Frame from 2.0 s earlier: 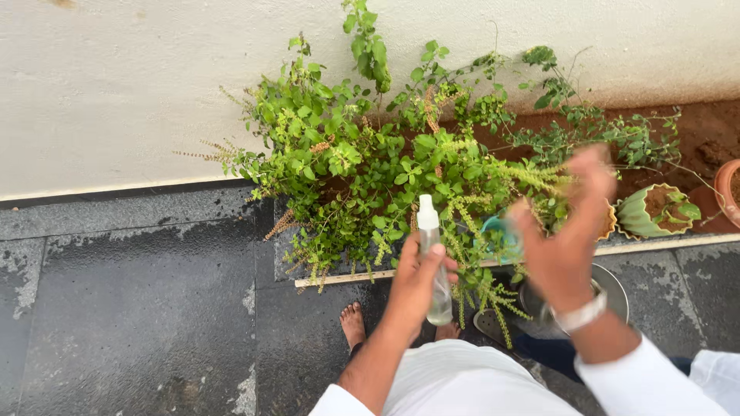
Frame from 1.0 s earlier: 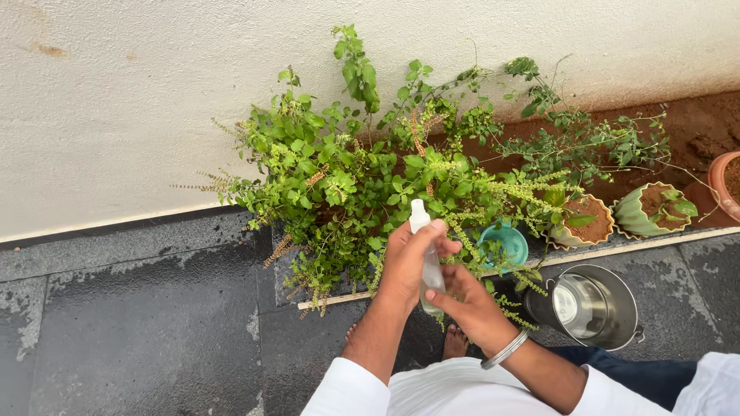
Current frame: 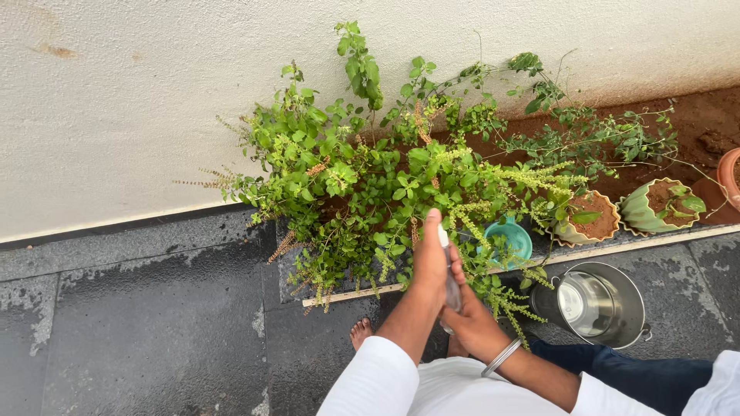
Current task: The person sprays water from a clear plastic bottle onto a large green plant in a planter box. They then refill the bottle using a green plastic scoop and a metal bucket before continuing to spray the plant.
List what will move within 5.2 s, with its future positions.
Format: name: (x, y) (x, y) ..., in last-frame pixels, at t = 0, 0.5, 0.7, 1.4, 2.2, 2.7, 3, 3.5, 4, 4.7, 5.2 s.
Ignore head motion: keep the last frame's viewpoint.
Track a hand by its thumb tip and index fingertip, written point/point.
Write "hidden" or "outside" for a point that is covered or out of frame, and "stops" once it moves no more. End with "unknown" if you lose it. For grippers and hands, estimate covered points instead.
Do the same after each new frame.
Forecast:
clear plastic spray bottle: (452, 289) (456, 290) (456, 291) (468, 278) (474, 273) (481, 263) (479, 265) (457, 273) (455, 280) (450, 283) (451, 289)
white spray pump cap: (443, 236) (449, 236) (448, 236) (460, 223) (465, 218) (471, 208) (467, 209) (452, 203) (453, 212) (455, 214) (457, 219)
left hand: (432, 212)/(451, 251) (439, 212)/(455, 254) (441, 213)/(455, 253) (450, 199)/(466, 244) (457, 192)/(471, 234) (458, 182)/(477, 228) (454, 182)/(474, 229) (442, 176)/(459, 221) (443, 184)/(458, 229) (447, 188)/(458, 231) (451, 194)/(461, 235)
right hand: (441, 308)/(448, 273) (442, 305)/(458, 271) (442, 306)/(456, 274) (454, 294)/(465, 262) (462, 290)/(466, 261) (467, 279)/(465, 262) (465, 281)/(467, 260) (496, 259)/(497, 248) (526, 200)/(496, 198) (525, 209)/(491, 207) (524, 210)/(492, 208)

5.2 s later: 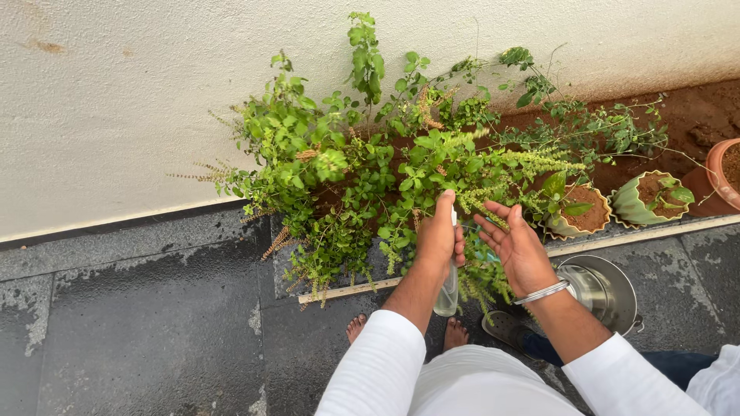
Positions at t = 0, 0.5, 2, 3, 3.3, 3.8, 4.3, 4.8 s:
clear plastic spray bottle: (447, 287) (444, 291) (423, 292) (424, 289) (425, 290) (429, 291) stops
white spray pump cap: (453, 217) (454, 222) (436, 225) (436, 223) (437, 225) (439, 222) (440, 225) (446, 226)
left hand: (447, 192)/(457, 233) (449, 198)/(457, 238) (436, 203)/(437, 245) (433, 196)/(437, 243) (436, 202)/(438, 243) (433, 192)/(441, 242) (436, 197)/(441, 244) (444, 197)/(446, 246)
right hand: (520, 208)/(488, 206) (516, 210)/(482, 209) (508, 214)/(476, 211) (506, 213)/(472, 212) (508, 214)/(475, 212) stops

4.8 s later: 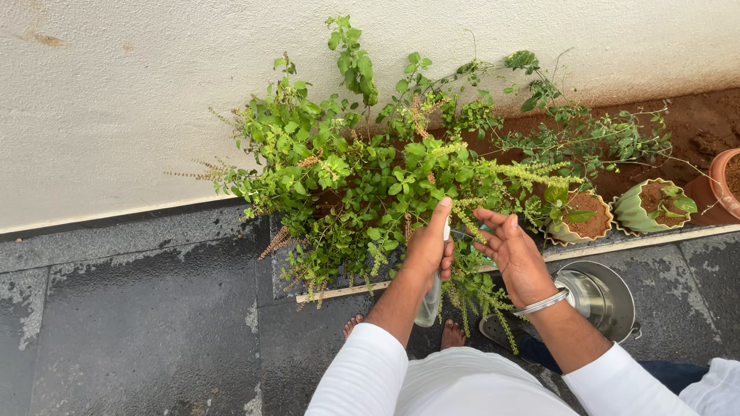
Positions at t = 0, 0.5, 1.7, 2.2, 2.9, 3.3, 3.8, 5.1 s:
clear plastic spray bottle: (431, 297) (430, 295) (427, 283) (428, 267) (430, 279) stops
white spray pump cap: (446, 229) (445, 228) (438, 224) (438, 207) (451, 226) (452, 225) (458, 225) (453, 234)
left hand: (445, 200)/(446, 249) (441, 197)/(445, 247) (431, 199)/(442, 227) (453, 209)/(450, 220) (448, 205)/(452, 246) stops

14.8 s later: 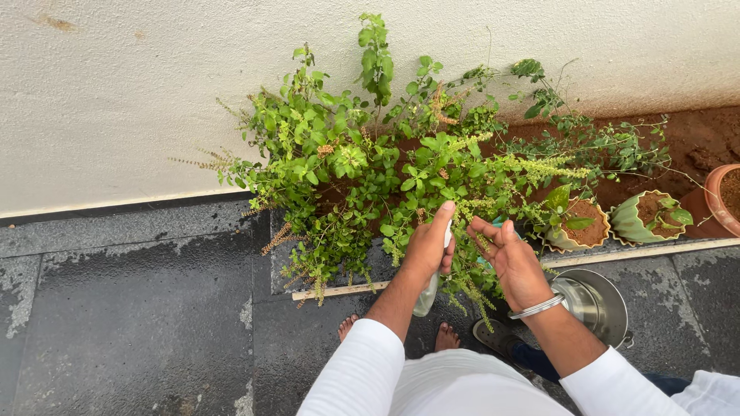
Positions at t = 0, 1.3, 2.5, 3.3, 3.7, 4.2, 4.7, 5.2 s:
clear plastic spray bottle: (428, 291) (461, 269) (493, 249) (481, 254) (484, 259) (480, 266) (470, 264) (471, 263)
white spray pump cap: (447, 235) (450, 210) (486, 192) (459, 205) (469, 209) (468, 211) (447, 215) (391, 193)
left hand: (447, 204)/(449, 250) (434, 172)/(462, 223) (482, 188)/(506, 162) (491, 217)/(482, 174) (491, 234)/(486, 178) (464, 224)/(468, 163) (483, 231)/(459, 219) (430, 181)/(408, 194)
right hand: (511, 222)/(476, 222) (529, 231)/(528, 215) (470, 262)/(474, 265) (459, 276)/(468, 270) (463, 278)/(471, 274) (462, 283)/(466, 281) (453, 288)/(461, 285) (453, 289)/(458, 276)

